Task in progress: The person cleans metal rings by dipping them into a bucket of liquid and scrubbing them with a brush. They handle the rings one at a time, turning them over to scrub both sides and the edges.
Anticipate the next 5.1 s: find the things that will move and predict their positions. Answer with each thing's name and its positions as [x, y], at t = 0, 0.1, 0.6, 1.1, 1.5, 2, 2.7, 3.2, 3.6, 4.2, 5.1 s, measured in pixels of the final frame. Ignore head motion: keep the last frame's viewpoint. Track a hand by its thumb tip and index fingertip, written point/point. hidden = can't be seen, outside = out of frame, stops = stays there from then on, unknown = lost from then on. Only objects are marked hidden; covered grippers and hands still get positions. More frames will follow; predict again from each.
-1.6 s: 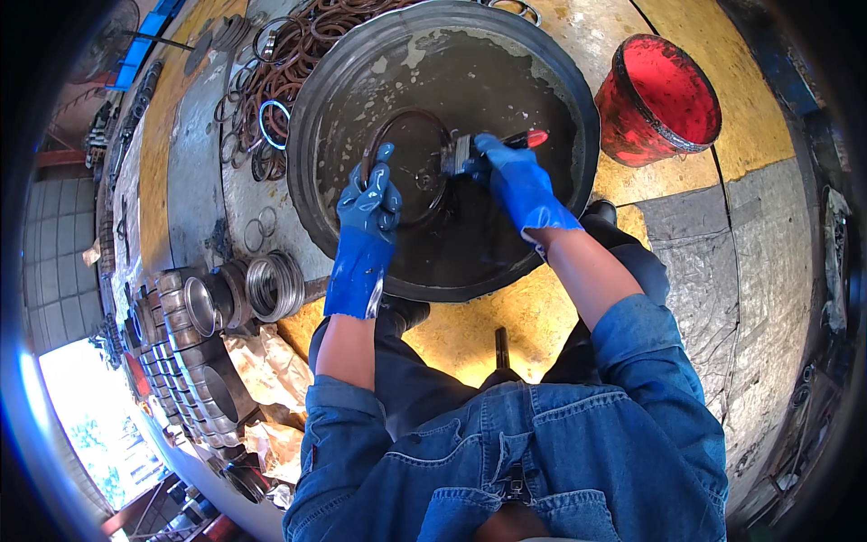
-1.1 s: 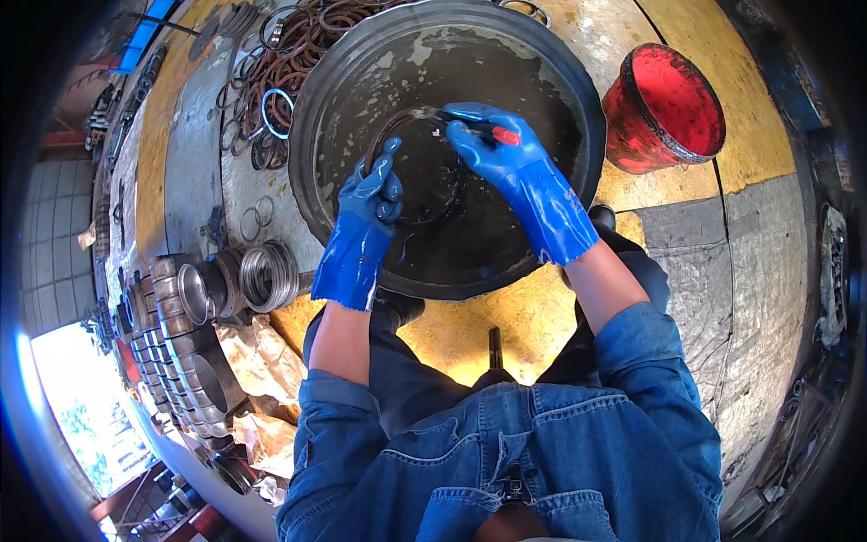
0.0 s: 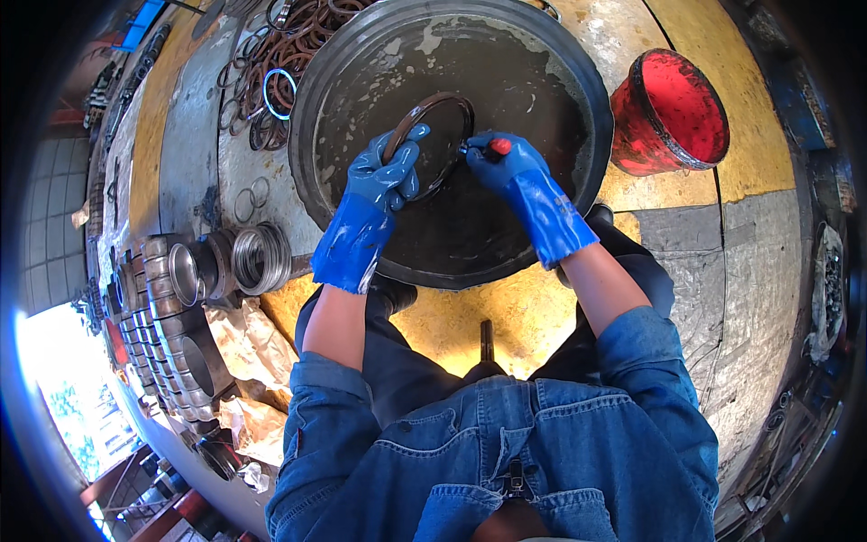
paintbrush with red-tipped black handle: [482, 152] [474, 162] [482, 155] [483, 160] [510, 134] [483, 121] [468, 126] [466, 181] [488, 117] [457, 181] [470, 171]
dark brown metal ring: [428, 146] [428, 146] [395, 120] [445, 160] [418, 172] [430, 162] [420, 154] [405, 142] [419, 148] [411, 139] [433, 153]
left hand: [412, 148]/[417, 133] [410, 148]/[415, 133] [348, 134]/[362, 120] [437, 171]/[446, 124] [397, 151]/[399, 144] [407, 150]/[409, 134] [384, 145]/[393, 132] [378, 139]/[384, 123] [389, 145]/[398, 130] [383, 140]/[387, 124] [417, 157]/[422, 143]
right hand: [474, 157]/[469, 146] [459, 169]/[456, 168] [473, 141]/[472, 147] [482, 159]/[483, 154] [502, 140]/[502, 136] [476, 120]/[475, 118] [460, 132]/[451, 112] [458, 179]/[454, 181] [477, 122]/[469, 107] [446, 175]/[436, 170] [460, 171]/[457, 176]

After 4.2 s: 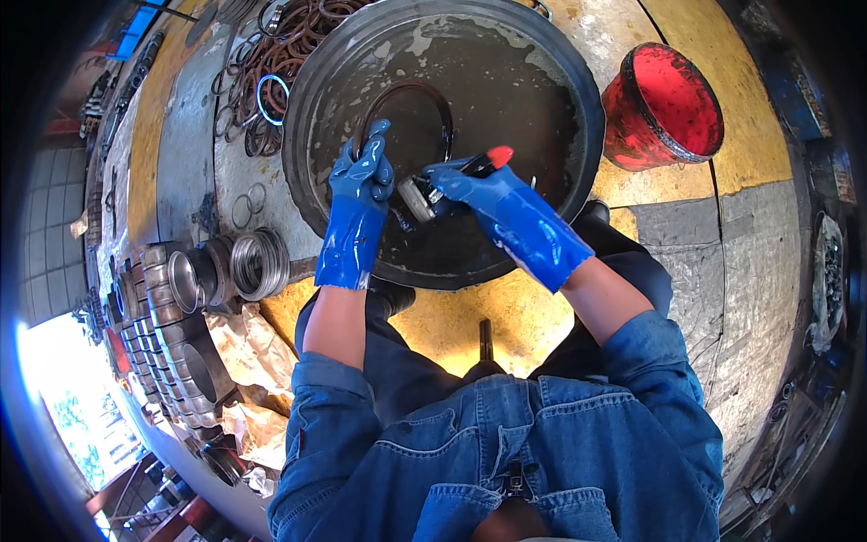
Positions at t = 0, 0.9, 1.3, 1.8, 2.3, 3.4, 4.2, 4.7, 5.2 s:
paintbrush with red-tipped black handle: [450, 182] [463, 170] [458, 177] [451, 183] [507, 137] [473, 164] [502, 135] [478, 122] [478, 161]
dark brown metal ring: [404, 141] [426, 154] [420, 147] [398, 144] [409, 161] [405, 120] [418, 174] [416, 161] [398, 134]
left hand: [376, 142]/[380, 126] [409, 158]/[414, 144] [399, 151]/[401, 136] [367, 144]/[376, 130] [374, 151]/[388, 140] [343, 141]/[358, 117] [401, 160]/[403, 150] [383, 152]/[401, 140] [366, 145]/[385, 130]
right hand: [439, 176]/[429, 171] [453, 172]/[451, 176] [449, 185]/[447, 174] [440, 191]/[441, 188] [488, 138]/[490, 132] [462, 143]/[455, 153] [492, 145]/[497, 138] [466, 126]/[457, 111] [469, 154]/[463, 159]

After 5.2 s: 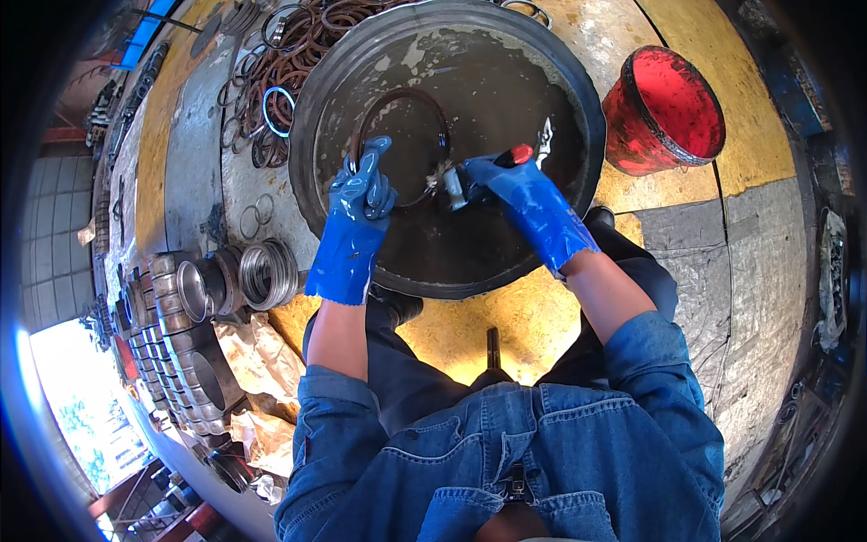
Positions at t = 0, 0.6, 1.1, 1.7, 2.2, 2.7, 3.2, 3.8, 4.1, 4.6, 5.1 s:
paintbrush with red-tipped black handle: [481, 172] [469, 169] [453, 195] [533, 121] [556, 111] [558, 109] [574, 109] [573, 111] [571, 111] [574, 104] [530, 135]
dark brown metal ring: [401, 148] [409, 150] [410, 153] [415, 142] [437, 161] outside hidden hidden hidden hidden hidden
copper-brown metal ring: hidden hidden hidden hidden hidden hidden hidden hidden hidden [482, 166] [448, 192]
left hand: [369, 159]/[388, 143] [355, 147]/[389, 144] [370, 152]/[404, 149] [436, 203]/[439, 190] [463, 224]/[454, 221] [328, 24]/[319, 9] [410, 148]/[389, 139] [476, 154]/[461, 153] [480, 174]/[475, 165] [483, 176]/[480, 163] [442, 199]/[440, 185]
right hand: [472, 165]/[466, 170] [462, 171]/[461, 162] [446, 203]/[437, 195] [520, 121]/[518, 115] [550, 113]/[545, 107] [550, 101]/[543, 98] [581, 123]/[571, 117] [584, 132]/[574, 129] [582, 131]/[572, 130] [578, 119]/[567, 121] [515, 130]/[518, 139]

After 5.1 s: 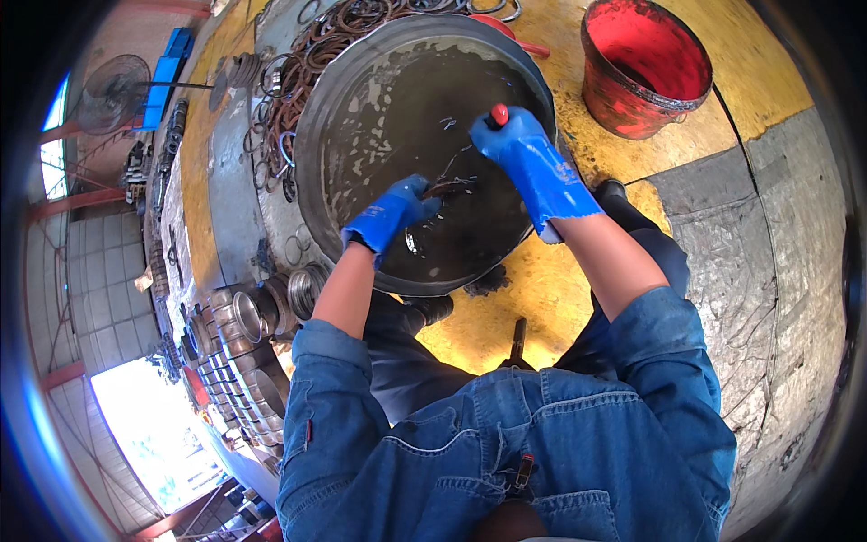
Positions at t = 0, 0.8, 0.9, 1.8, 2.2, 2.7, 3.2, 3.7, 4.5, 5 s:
paintbrush with red-tipped black handle: [493, 127] [459, 148] [473, 153] [491, 138] [397, 189] [454, 251] [482, 132] [470, 136] [448, 186] [439, 177]
copper-brown metal ring: [442, 196] [406, 201] [403, 193] [422, 184] [408, 184] [416, 199] [415, 202] [386, 183] [404, 192] [403, 193]
left hand: [436, 205]/[434, 192] [384, 206]/[384, 194] [387, 201]/[385, 189] [400, 194]/[403, 186] [382, 182]/[407, 172] [393, 187]/[414, 183] [376, 184]/[392, 181] [325, 192]/[345, 180] [372, 183]/[386, 179] [376, 182]/[392, 182]
right hand: [475, 127]/[484, 134] [442, 148]/[443, 153] [459, 149]/[465, 155] [474, 144]/[488, 145] [395, 194]/[383, 182] [459, 248]/[440, 242] [466, 138]/[466, 136] [468, 128]/[461, 129] [444, 193]/[445, 180] [446, 185]/[428, 165]

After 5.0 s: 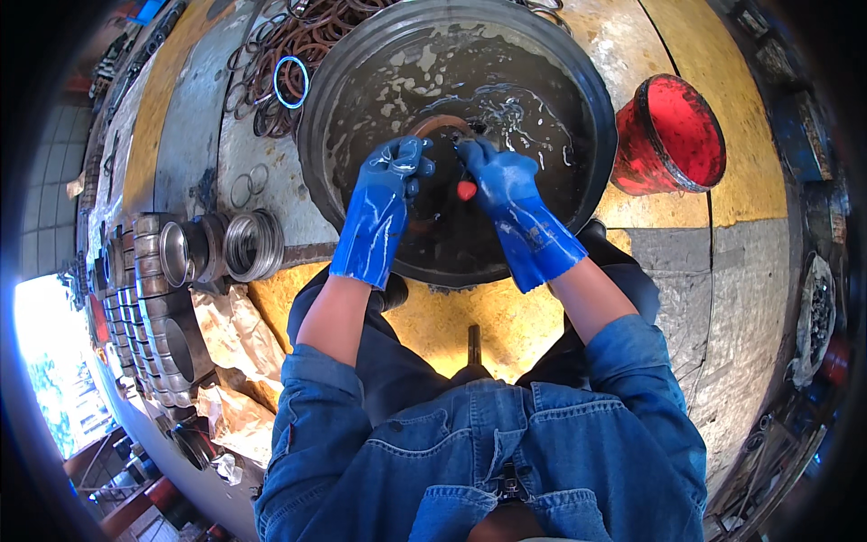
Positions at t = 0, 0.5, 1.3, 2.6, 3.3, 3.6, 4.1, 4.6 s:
paintbrush with red-tipped black handle: [467, 163] [471, 180] [458, 182] [501, 172] [517, 163] [466, 165] [466, 173] [467, 175]
copper-brown metal ring: [438, 165] [437, 162] [438, 152] [433, 133] [432, 178] [420, 168] [432, 149] [438, 150]
left hand: [417, 143]/[425, 149] [417, 145]/[423, 146] [420, 142]/[427, 142] [366, 129]/[388, 126] [419, 148]/[421, 149] [407, 140]/[413, 142] [413, 145]/[422, 144] [421, 145]/[429, 145]
right hand: [471, 174]/[461, 147] [455, 183]/[455, 174] [454, 186]/[454, 171] [483, 158]/[477, 170] [506, 168]/[514, 163] [469, 177]/[453, 157] [458, 175]/[456, 178] [464, 180]/[463, 166]

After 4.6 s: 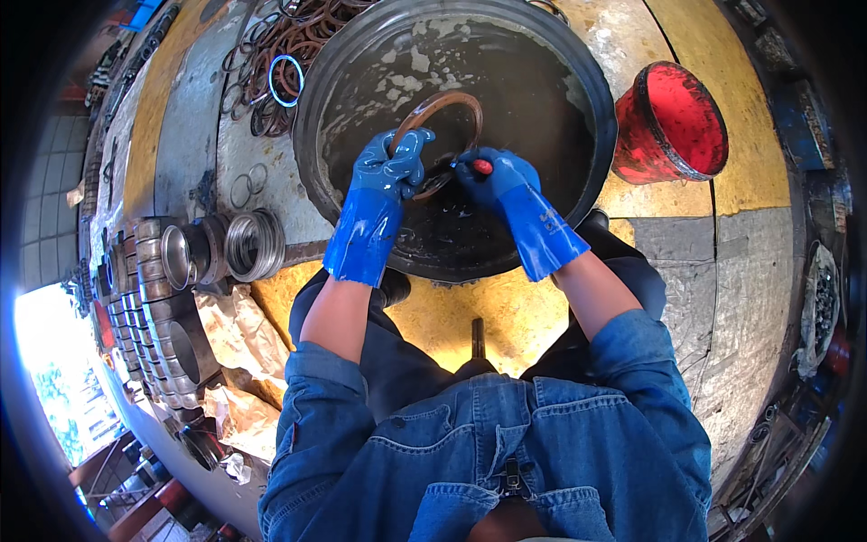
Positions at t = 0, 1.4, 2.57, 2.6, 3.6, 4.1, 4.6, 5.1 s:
paintbrush with red-tipped black handle: [466, 168] [520, 130] [477, 162] [481, 158] [459, 185] [458, 146] [485, 141] [484, 156]
copper-brown metal ring: [435, 144] [433, 146] [428, 148] [431, 152] [425, 161] [436, 164] [407, 155] [419, 142]
left hand: [417, 139]/[426, 139] [418, 160]/[422, 152] [401, 141]/[416, 133] [407, 143]/[422, 137] [417, 147]/[418, 145] [408, 149]/[412, 143] [379, 140]/[389, 131] [395, 141]/[404, 123]
right hand: [463, 172]/[461, 159] [528, 113]/[516, 112] [470, 164]/[472, 155] [473, 162]/[474, 152] [452, 188]/[454, 194] [445, 146]/[440, 125] [472, 140]/[471, 141] [475, 151]/[474, 161]

